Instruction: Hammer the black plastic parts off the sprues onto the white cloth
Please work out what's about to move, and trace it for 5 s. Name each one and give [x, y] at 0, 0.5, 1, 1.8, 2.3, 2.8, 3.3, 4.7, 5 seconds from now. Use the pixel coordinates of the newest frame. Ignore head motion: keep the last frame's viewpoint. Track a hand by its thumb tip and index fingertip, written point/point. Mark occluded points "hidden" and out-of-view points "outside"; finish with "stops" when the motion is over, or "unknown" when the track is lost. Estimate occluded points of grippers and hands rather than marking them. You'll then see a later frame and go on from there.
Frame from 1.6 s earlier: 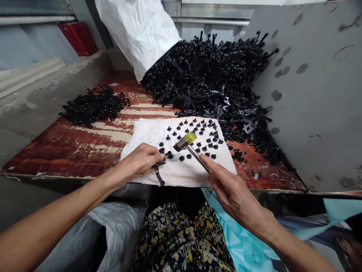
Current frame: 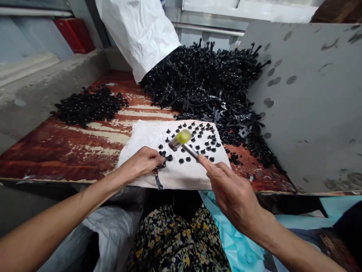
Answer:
small mallet with yellow and black head: [196, 155] [176, 163] [179, 150] [213, 178] [214, 181] [212, 183] [197, 170] [207, 160] [211, 165]
black plastic branched part: [157, 168] [168, 190] [158, 169] [148, 155] [148, 156] [149, 155] [148, 157] [150, 157] [153, 159]
left hand: [166, 160]/[156, 166] [172, 187]/[162, 196] [155, 168]/[150, 165] [157, 152]/[148, 150] [154, 152]/[148, 149] [155, 151]/[148, 149] [153, 152]/[147, 149] [158, 149]/[152, 153] [163, 153]/[154, 159]
right hand: [213, 176]/[195, 156] [175, 174]/[177, 176] [171, 158]/[172, 159] [203, 182]/[203, 181] [206, 184]/[205, 183] [204, 185]/[203, 184] [202, 183]/[194, 163] [211, 174]/[205, 155] [214, 177]/[210, 161]

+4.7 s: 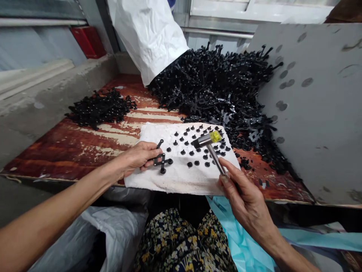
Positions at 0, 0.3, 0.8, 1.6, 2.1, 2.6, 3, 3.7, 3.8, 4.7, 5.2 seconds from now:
small mallet with yellow and black head: [218, 165] [222, 170] [220, 169] [216, 170] [187, 150] [196, 136] [193, 141] [202, 158] [198, 159] [209, 174] [222, 176]
black plastic branched part: [159, 159] [162, 162] [163, 161] [162, 162] [160, 161] [160, 160] [159, 160] [179, 167] [178, 169] [180, 175] [172, 176]
left hand: [167, 152]/[161, 156] [172, 156]/[163, 162] [171, 154]/[167, 157] [166, 154]/[161, 160] [166, 155]/[160, 158] [167, 155]/[158, 156] [167, 157]/[159, 158] [176, 163]/[166, 176] [181, 163]/[170, 175] [193, 167]/[189, 173] [189, 171]/[179, 174]
right hand: [223, 180]/[216, 159] [225, 183]/[220, 165] [224, 183]/[218, 165] [222, 183]/[215, 164] [204, 165]/[188, 148] [207, 159]/[194, 137] [207, 159]/[192, 139] [195, 166]/[197, 175] [193, 167]/[196, 178] [208, 179]/[207, 182] [216, 181]/[212, 188]

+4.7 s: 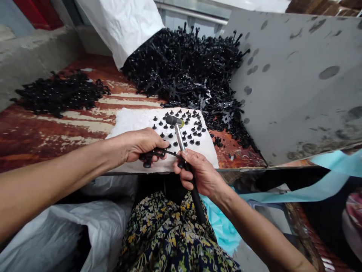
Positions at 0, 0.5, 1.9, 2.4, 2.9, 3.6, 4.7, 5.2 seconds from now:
small mallet with yellow and black head: [182, 150] [194, 150] [203, 153] [193, 150] [187, 147] [189, 147] hidden [210, 130]
black plastic branched part: [157, 153] [148, 156] [156, 155] [154, 153] [152, 151] [153, 152] hidden hidden
black plastic branched part: hidden hidden hidden hidden hidden hidden [165, 87] [187, 131]
left hand: [170, 147]/[164, 151] [166, 150]/[156, 153] [170, 150]/[158, 156] [168, 151]/[153, 151] [170, 151]/[153, 148] [171, 151]/[153, 148] [167, 81]/[162, 81] [190, 132]/[180, 134]
right hand: [180, 152]/[182, 157] [189, 154]/[187, 163] [199, 158]/[199, 166] [203, 164]/[191, 144] [202, 163]/[188, 145] [203, 164]/[188, 146] unknown

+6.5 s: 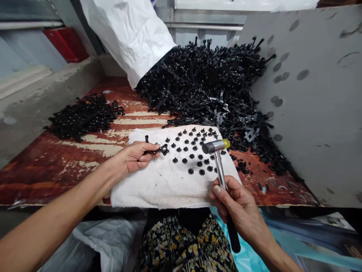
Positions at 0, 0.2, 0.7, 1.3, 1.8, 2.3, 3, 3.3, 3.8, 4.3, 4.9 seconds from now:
small mallet with yellow and black head: [222, 178] [221, 177] [221, 177] [221, 176] [220, 176] [220, 175] [198, 159] [186, 153] [192, 140] [185, 149] [225, 168]
left hand: [158, 149]/[156, 149] [158, 149]/[157, 149] [159, 149]/[158, 150] [160, 150]/[157, 151] [159, 149]/[157, 150] [157, 149]/[157, 152] [160, 148]/[159, 151] [162, 148]/[160, 152] [162, 149]/[159, 151] [162, 150]/[159, 152] [165, 153]/[162, 154]
right hand: [213, 183]/[213, 187] [213, 183]/[212, 186] [213, 183]/[212, 186] [213, 183]/[212, 186] [213, 182]/[212, 186] [213, 182]/[211, 185] [210, 176]/[196, 153] [205, 169]/[187, 150] [206, 163]/[187, 140] [206, 166]/[185, 148] [226, 176]/[222, 160]

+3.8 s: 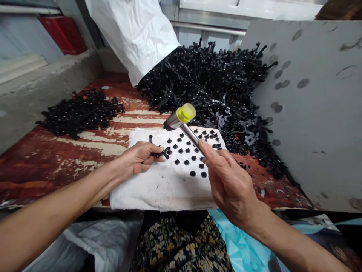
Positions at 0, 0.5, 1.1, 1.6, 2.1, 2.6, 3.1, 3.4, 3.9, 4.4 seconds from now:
small mallet with yellow and black head: [196, 142] [187, 150] [226, 170] [224, 170] [223, 169] [223, 170] [222, 170] [221, 170] [203, 162] [200, 164]
black plastic branched part: [158, 153] [158, 153] [158, 157] [161, 157] [161, 160] stops
left hand: [163, 150]/[161, 152] [163, 150]/[160, 152] [167, 154]/[165, 155] [169, 153]/[166, 153] [170, 156]/[168, 155] [170, 155]/[169, 155] [170, 156]/[171, 156] [173, 156]/[169, 156] stops
right hand: [209, 166]/[192, 142] [208, 168]/[188, 149] [228, 179]/[223, 162] [228, 179]/[221, 163] [228, 180]/[221, 163] [228, 181]/[220, 164] [227, 181]/[219, 164] [226, 182]/[219, 164] [220, 184]/[204, 162] [221, 185]/[203, 162]

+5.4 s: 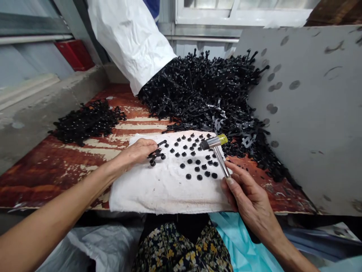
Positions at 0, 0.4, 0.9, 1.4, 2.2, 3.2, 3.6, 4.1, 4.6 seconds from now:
small mallet with yellow and black head: [223, 168] [224, 167] [224, 167] [223, 167] [193, 148] [179, 144] [179, 153] [179, 159] [222, 168]
black plastic branched part: [156, 153] [157, 152] [157, 151] [157, 151] [156, 151] [156, 151] [166, 172] [164, 166] [164, 157]
left hand: [159, 149]/[155, 155] [160, 147]/[157, 152] [158, 147]/[155, 151] [158, 148]/[156, 152] [157, 150]/[154, 150] [157, 150]/[153, 150] [169, 161]/[160, 168] [168, 161]/[163, 173] [170, 155]/[163, 161]
right hand: [227, 178]/[222, 163] [227, 178]/[222, 163] [227, 179]/[222, 163] [227, 180]/[222, 164] [205, 162]/[193, 147] [197, 157]/[181, 142] [176, 161]/[181, 162] [175, 167]/[180, 169] [216, 172]/[216, 178]

